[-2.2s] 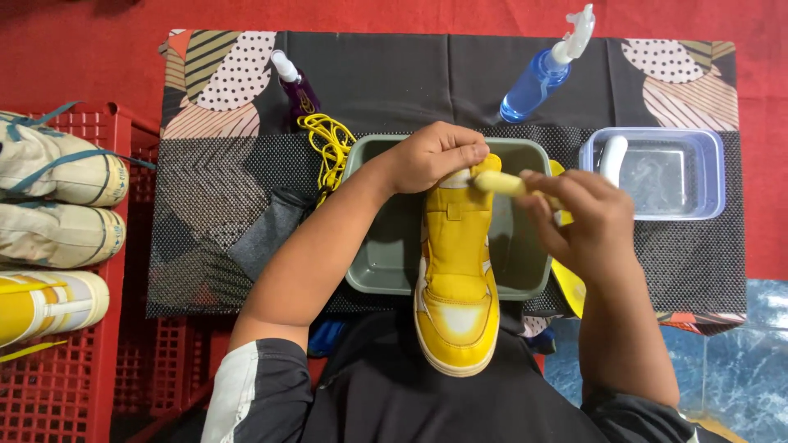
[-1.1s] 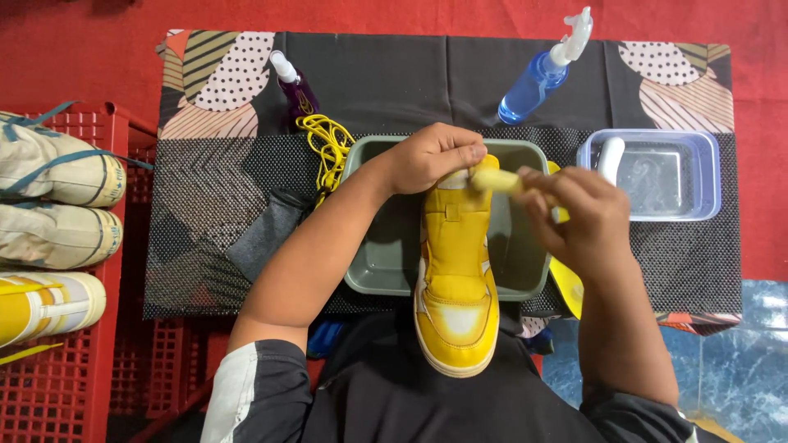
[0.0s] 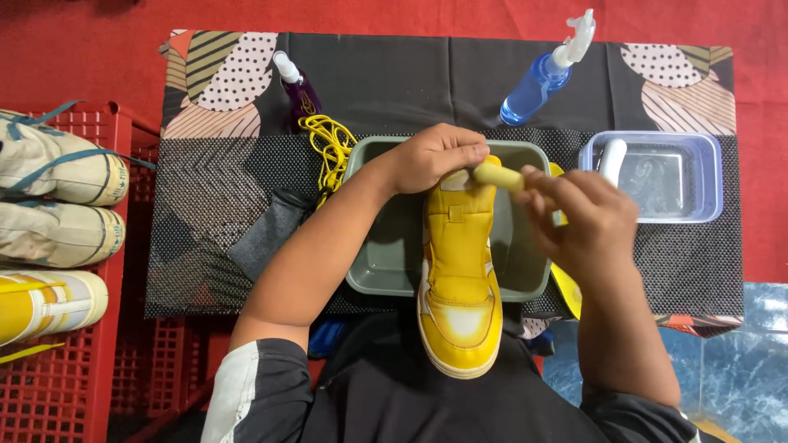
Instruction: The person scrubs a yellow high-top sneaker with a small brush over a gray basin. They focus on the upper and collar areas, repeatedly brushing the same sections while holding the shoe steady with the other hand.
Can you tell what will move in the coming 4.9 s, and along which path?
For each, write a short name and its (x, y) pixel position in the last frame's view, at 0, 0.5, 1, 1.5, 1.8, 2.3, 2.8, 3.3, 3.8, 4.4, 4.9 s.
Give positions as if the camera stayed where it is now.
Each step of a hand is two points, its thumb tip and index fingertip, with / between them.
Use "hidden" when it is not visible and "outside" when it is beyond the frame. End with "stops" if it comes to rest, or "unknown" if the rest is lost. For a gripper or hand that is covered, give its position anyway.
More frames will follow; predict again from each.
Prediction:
small yellow-handled brush: (507, 178) (496, 187) (495, 212) (489, 222) (490, 213) (500, 206) (520, 184) (513, 213) (514, 178) (514, 179) (499, 205)
right hand: (524, 193)/(525, 180) (508, 211)/(509, 197) (512, 229)/(514, 218) (508, 230)/(508, 213) (512, 217)/(505, 200) (526, 200)/(522, 185) (531, 192)/(525, 171) (528, 222)/(525, 210) (528, 185)/(530, 174) (523, 199)/(523, 186) (519, 208)/(519, 196)

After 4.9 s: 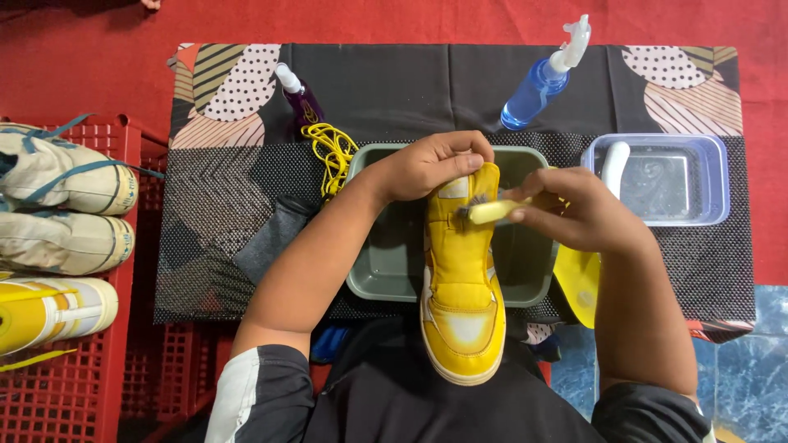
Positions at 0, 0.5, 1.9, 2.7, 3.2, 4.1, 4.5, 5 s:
small yellow-handled brush: (500, 209) (503, 207) (493, 216) (498, 222) (520, 194) (508, 223) (519, 187) (510, 224)
right hand: (520, 212)/(519, 200) (529, 202)/(528, 185) (514, 229)/(515, 211) (525, 219)/(522, 205) (541, 193)/(546, 177) (525, 213)/(526, 201) (523, 215)/(522, 199) (519, 231)/(515, 220)

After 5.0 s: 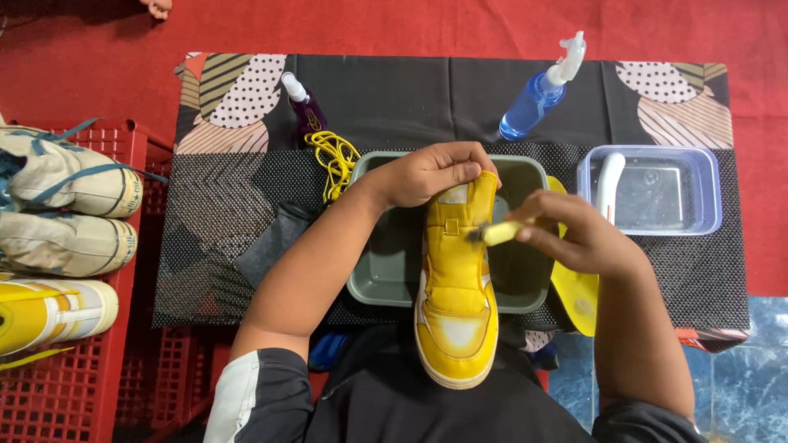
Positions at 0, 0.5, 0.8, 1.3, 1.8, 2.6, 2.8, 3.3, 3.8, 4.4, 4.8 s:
yellow high-top sneaker without laces: (458, 281) (454, 278) (458, 278) (456, 279) (459, 280) (472, 275) stops
small yellow-handled brush: (510, 230) (499, 225) (479, 222) (521, 195) (504, 241) (504, 203) (472, 224) (460, 233) (472, 212) (468, 219) (472, 220)
left hand: (478, 170)/(492, 184) (476, 168)/(489, 180) (478, 169)/(483, 179) (453, 176)/(455, 176) (441, 185)/(461, 192) (430, 189)/(464, 194) (430, 188)/(465, 194) (433, 185)/(471, 172) (434, 188)/(477, 183) (430, 188)/(467, 198) (424, 185)/(465, 187)
right hand: (518, 237)/(515, 226) (513, 237)/(504, 217) (507, 231)/(503, 209) (536, 215)/(535, 198) (520, 245)/(532, 226) (513, 212)/(532, 201) (490, 250)/(494, 231) (492, 236)/(503, 233) (506, 212)/(514, 198) (501, 218)/(509, 206) (483, 245)/(489, 225)

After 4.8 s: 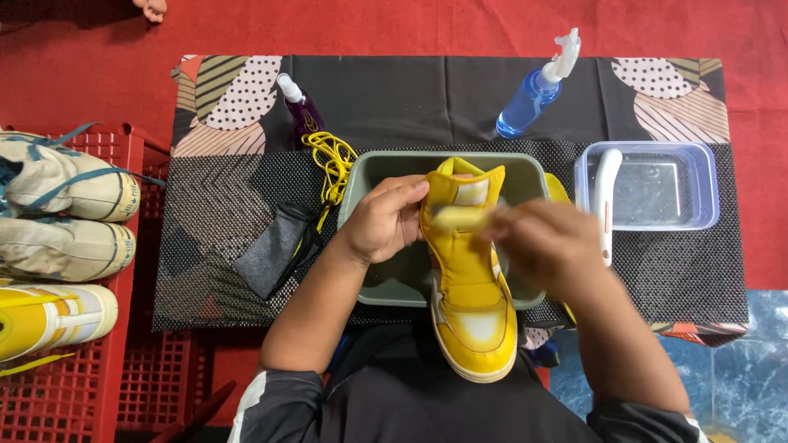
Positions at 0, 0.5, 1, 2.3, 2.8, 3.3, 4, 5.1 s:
small yellow-handled brush: (468, 218) (481, 226) (464, 237) (482, 210) (524, 203) (465, 225) (516, 201) (482, 220)
left hand: (420, 183)/(461, 185) (417, 178)/(459, 175) (440, 191)/(471, 181) (432, 172)/(467, 184) (432, 176)/(465, 188) (424, 174)/(464, 184) (420, 172)/(469, 182) (430, 173)/(484, 181)
right hand: (480, 243)/(486, 224) (508, 226)/(520, 224) (500, 220)/(517, 228) (519, 203)/(524, 204) (539, 212)/(545, 202) (490, 238)/(494, 223) (522, 215)/(522, 195) (507, 223)/(508, 200)

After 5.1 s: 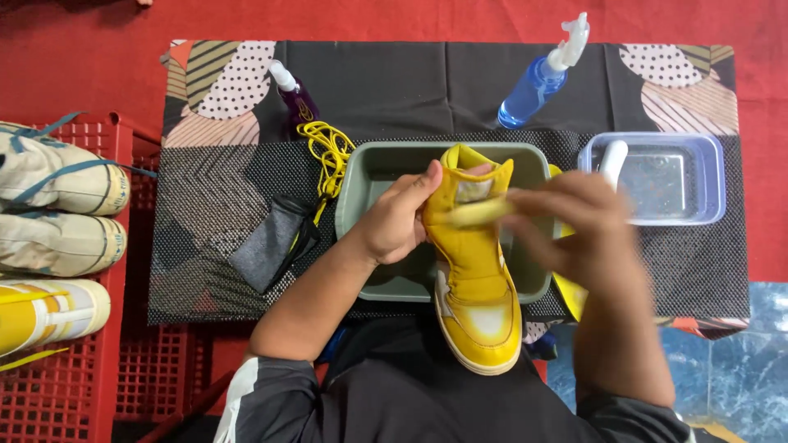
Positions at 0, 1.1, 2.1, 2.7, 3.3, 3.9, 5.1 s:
small yellow-handled brush: (486, 212) (482, 214) (513, 218) (535, 206) (463, 230) (536, 210) (476, 226)
left hand: (433, 162)/(488, 170) (431, 160)/(486, 170) (432, 162)/(487, 173) (432, 165)/(486, 171) (436, 165)/(489, 169) (432, 162)/(487, 171) (443, 177)/(485, 190)
right hand: (512, 215)/(513, 191) (514, 213)/(517, 189) (535, 221)/(537, 199) (538, 221)/(539, 196) (492, 239)/(495, 214) (548, 218)/(553, 199) (508, 231)/(511, 207)

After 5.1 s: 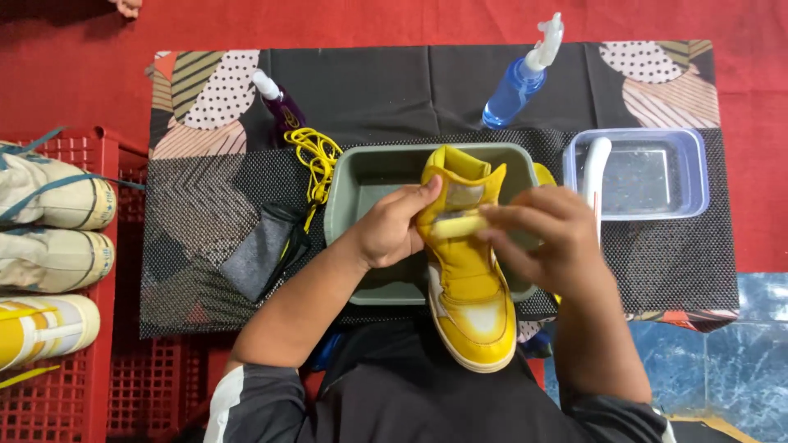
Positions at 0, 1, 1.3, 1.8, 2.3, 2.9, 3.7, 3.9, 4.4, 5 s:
small yellow-handled brush: (467, 225) (505, 205) (460, 213) (488, 180) (501, 176) (475, 221) (477, 229) (498, 199) (495, 193) (681, 180)
left hand: (432, 178)/(474, 189) (424, 170)/(481, 169) (414, 165)/(479, 158) (405, 164)/(484, 168) (362, 188)/(477, 155) (365, 186)/(482, 170) (358, 186)/(480, 172) (359, 189)/(478, 169) (379, 192)/(476, 175) (439, 191)/(456, 165)
right hand: (498, 230)/(500, 205) (520, 223)/(522, 197) (483, 222)/(490, 204) (502, 187)/(516, 167) (517, 183)/(528, 159) (506, 213)/(511, 191) (504, 223)/(515, 201) (523, 197)/(549, 188) (528, 183)/(550, 188) (682, 207)/(701, 201)

